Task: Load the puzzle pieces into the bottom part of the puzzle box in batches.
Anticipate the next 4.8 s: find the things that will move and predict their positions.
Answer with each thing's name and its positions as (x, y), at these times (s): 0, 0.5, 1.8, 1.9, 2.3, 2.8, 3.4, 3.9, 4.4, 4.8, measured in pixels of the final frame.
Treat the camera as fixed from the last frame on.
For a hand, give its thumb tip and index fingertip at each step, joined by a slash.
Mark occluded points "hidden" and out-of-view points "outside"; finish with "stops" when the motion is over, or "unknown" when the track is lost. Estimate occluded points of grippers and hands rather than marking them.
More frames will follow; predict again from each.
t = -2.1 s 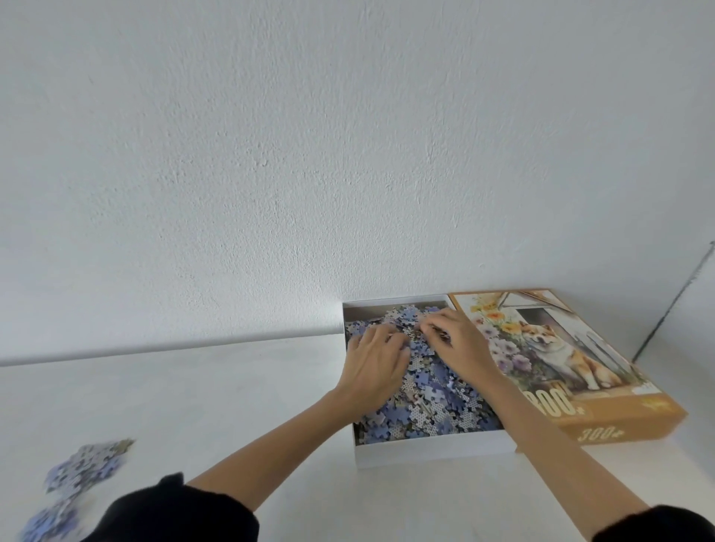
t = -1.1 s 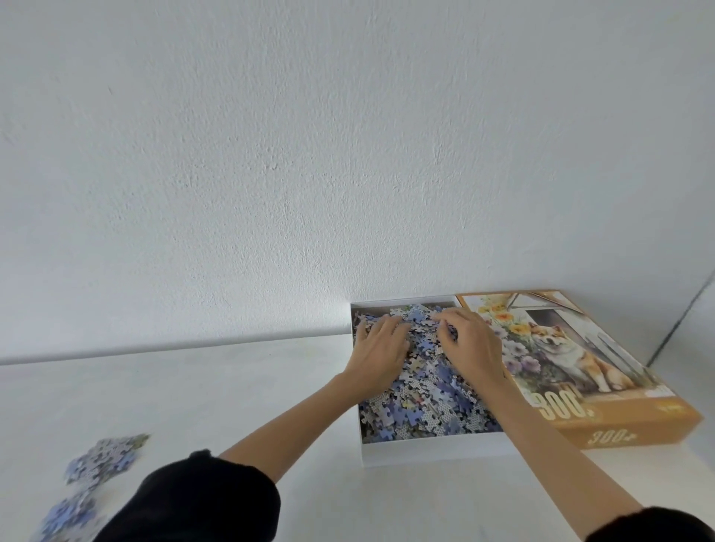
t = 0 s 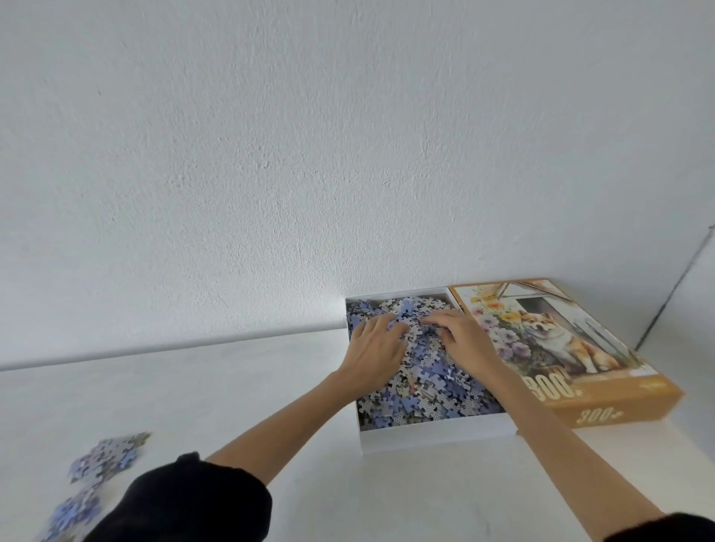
handful of puzzle pieces: hidden hidden hidden hidden hidden hidden hidden hidden (98, 511) (83, 520)
left hand: (405, 337)/(406, 322) (409, 392)/(398, 367) outside outside outside/(54, 480) outside/(75, 473) outside/(58, 449) outside/(26, 458) outside/(45, 452) outside/(57, 468)
right hand: (440, 328)/(422, 319) (445, 367)/(432, 357) outside/(107, 511) outside/(103, 508) outside/(94, 478) outside/(105, 484) outside/(110, 443) outside/(77, 439) outside/(102, 454) outside/(86, 447)

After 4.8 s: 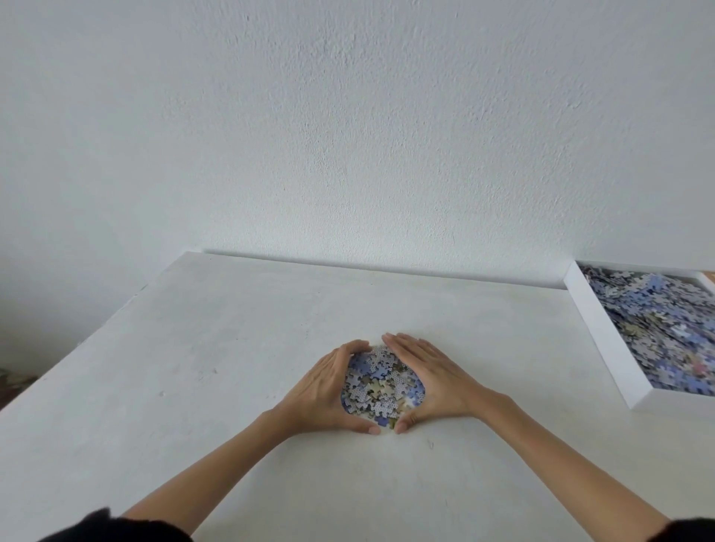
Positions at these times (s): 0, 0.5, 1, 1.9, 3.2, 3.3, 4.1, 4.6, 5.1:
handful of puzzle pieces: (364, 387) (358, 392) (353, 389) (421, 350) hidden hidden hidden hidden hidden
handful of puzzle pieces: (402, 384) (404, 385) (407, 377) (516, 331) hidden hidden hidden hidden hidden
small bunch of puzzle pieces: hidden hidden hidden (421, 376) (421, 376) (421, 376) (421, 376) (414, 392) (388, 391)
left hand: (385, 429)/(372, 341) (381, 417)/(380, 368) (375, 390)/(373, 375) (444, 354)/(452, 337) outside/(671, 313) outside/(672, 312) (593, 331)/(576, 312) (359, 439)/(320, 360) (357, 418)/(344, 355)
right hand: (394, 431)/(384, 332) (384, 405)/(383, 366) (396, 382)/(396, 370) (505, 333)/(501, 331) (680, 302)/(681, 282) (672, 305)/(671, 283) (598, 300)/(584, 278) (425, 452)/(423, 357) (372, 428)/(373, 347)

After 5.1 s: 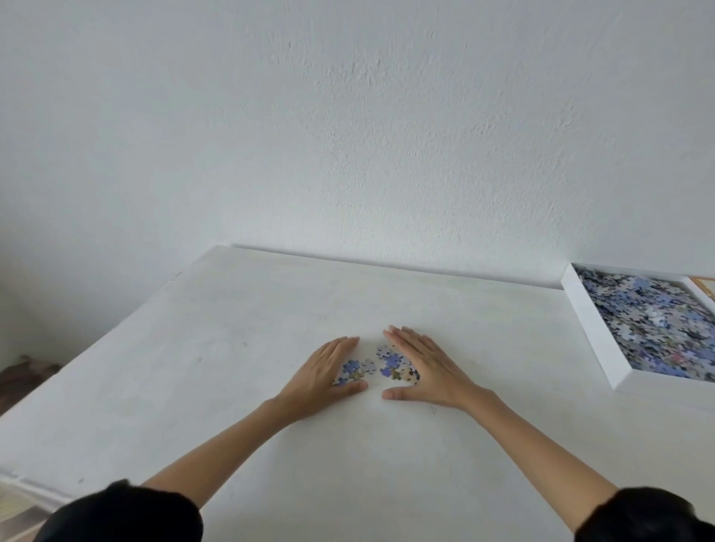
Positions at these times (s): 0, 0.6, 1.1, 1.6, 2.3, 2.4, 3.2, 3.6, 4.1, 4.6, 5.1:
small bunch of puzzle pieces: (353, 370) (344, 370) (347, 368) (378, 354) (596, 325) (646, 324) hidden hidden hidden hidden hidden
small bunch of puzzle pieces: (397, 364) (402, 365) (420, 348) (453, 348) (675, 305) (707, 303) hidden hidden hidden hidden hidden
left hand: (370, 381)/(358, 334) (364, 372)/(357, 367) (367, 364)/(346, 369) (399, 348)/(388, 352) (633, 323)/(623, 321) (679, 324)/(666, 323) (699, 336)/(647, 304) (656, 316)/(648, 304) (481, 310)/(482, 304) (381, 376)/(376, 358) (373, 376)/(371, 362)
right hand: (382, 393)/(384, 327) (388, 368)/(396, 360) (403, 347)/(409, 351) (433, 345)/(442, 348) (644, 299)/(653, 302) (673, 297)/(682, 299) (662, 301)/(653, 282) (665, 292)/(650, 281) (529, 301)/(515, 291) (433, 372)/(424, 352) (435, 370)/(436, 349)

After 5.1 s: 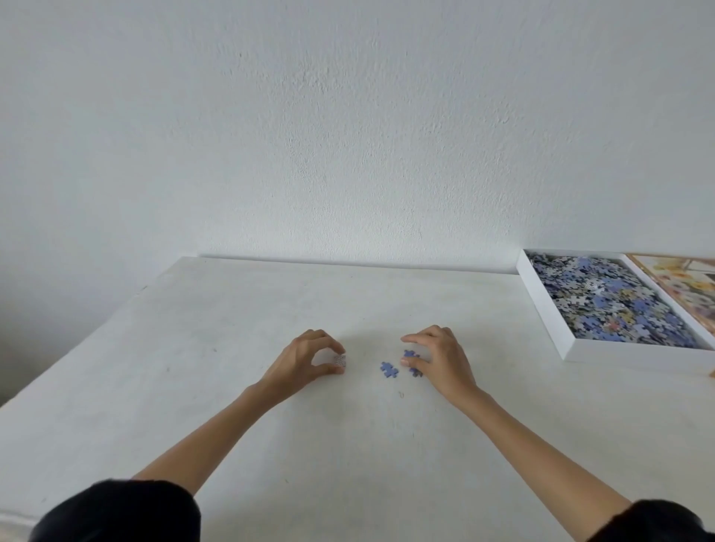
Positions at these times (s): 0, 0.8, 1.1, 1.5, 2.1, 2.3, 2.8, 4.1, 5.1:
grey puzzle piece: (340, 360) (358, 353) (358, 353) (360, 354) (357, 354) hidden hidden hidden hidden
blue puzzle piece: (389, 370) (389, 370) (389, 370) (389, 370) (389, 370) (388, 368) (381, 369) (422, 345) hidden
blue puzzle piece: (410, 355) (436, 346) (440, 358) (447, 354) (445, 358) (446, 358) (444, 358) (497, 338) hidden
grey-blue puzzle piece: (417, 370) (417, 370) (424, 367) (430, 366) (433, 364) (434, 364) hidden hidden hidden
left hand: (343, 368)/(341, 355) (357, 358)/(366, 346) (356, 360)/(365, 349) (359, 359)/(369, 350) (386, 359)/(383, 356) (395, 374)/(393, 365) (387, 373)/(381, 367) (441, 324)/(432, 336) (611, 270)/(613, 288)
right hand: (403, 357)/(403, 337) (439, 340)/(435, 334) (414, 383)/(410, 356) (422, 382)/(429, 365) (421, 380)/(425, 373) (421, 380)/(425, 373) (421, 374)/(425, 371) (481, 312)/(495, 327) (626, 270)/(631, 289)

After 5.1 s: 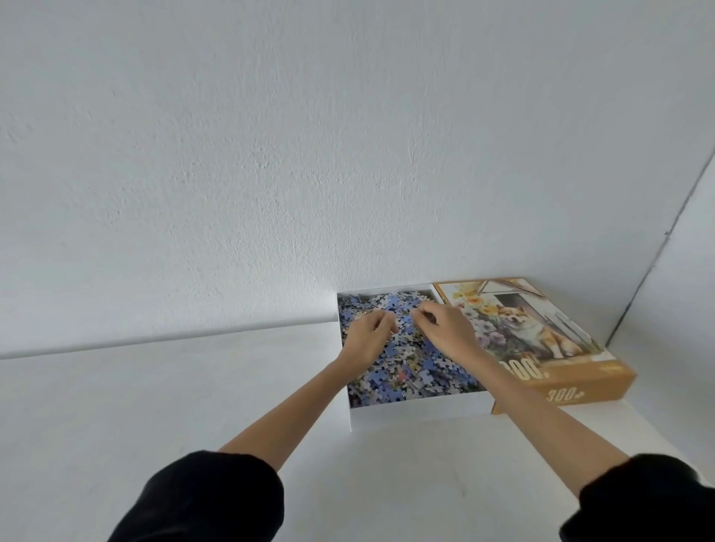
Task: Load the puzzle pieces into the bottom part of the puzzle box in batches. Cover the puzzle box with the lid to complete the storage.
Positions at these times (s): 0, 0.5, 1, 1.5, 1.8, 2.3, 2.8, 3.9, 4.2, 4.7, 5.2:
white puzzle box base: (407, 354) (406, 356) (404, 356) (369, 365) (347, 372) (186, 449) outside outside stops
left hand: (392, 315)/(396, 336) (347, 337)/(360, 313) (337, 350)/(367, 317) (316, 354)/(332, 336) (291, 360)/(305, 338) (111, 436)/(148, 390) outside/(22, 505) (56, 502)/(88, 458) (75, 476)/(109, 437) (109, 464)/(145, 430) outside/(94, 480)
right hand: (412, 311)/(420, 330) (441, 320)/(435, 303) (447, 332)/(431, 307) (415, 344)/(404, 319) (402, 345)/(392, 320) (272, 405)/(268, 367) (176, 519)/(183, 462) outside/(88, 490) (120, 474)/(138, 424) (155, 460)/(165, 436) (118, 505)/(139, 449)

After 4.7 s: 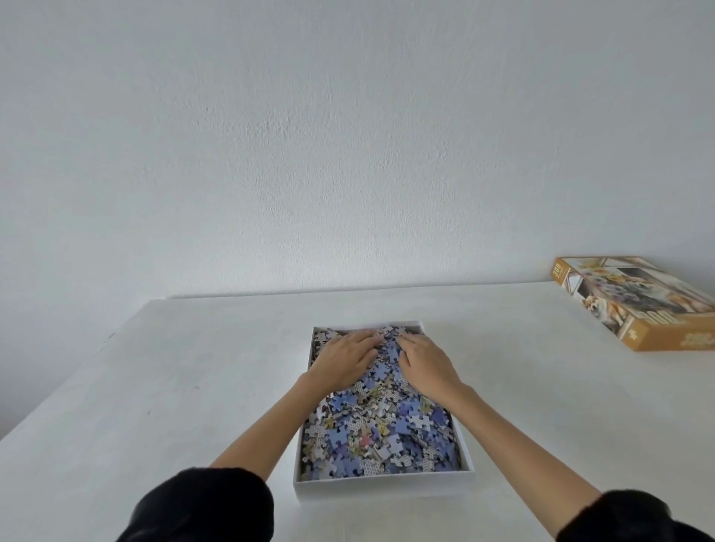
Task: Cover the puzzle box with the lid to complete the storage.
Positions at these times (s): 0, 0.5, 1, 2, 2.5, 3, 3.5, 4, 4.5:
orange puzzle box lid with dog picture: (639, 297) (639, 297) (639, 297) (639, 297) (639, 297) (641, 305) (626, 292) (547, 275) (404, 304)
left hand: (375, 347)/(383, 333) (384, 390)/(372, 354) (360, 386)/(362, 365) (458, 332)/(453, 316) (586, 279)/(570, 270) (641, 293)/(594, 281) (621, 281)/(599, 267) (531, 263)/(514, 249) (379, 300)/(368, 280)
right hand: (401, 349)/(395, 340) (391, 369)/(390, 341) (402, 402)/(392, 380) (496, 336)/(490, 315) (625, 284)/(613, 270) (684, 303)/(693, 288) (680, 291)/(686, 276) (593, 280)/(597, 257) (440, 318)/(451, 282)

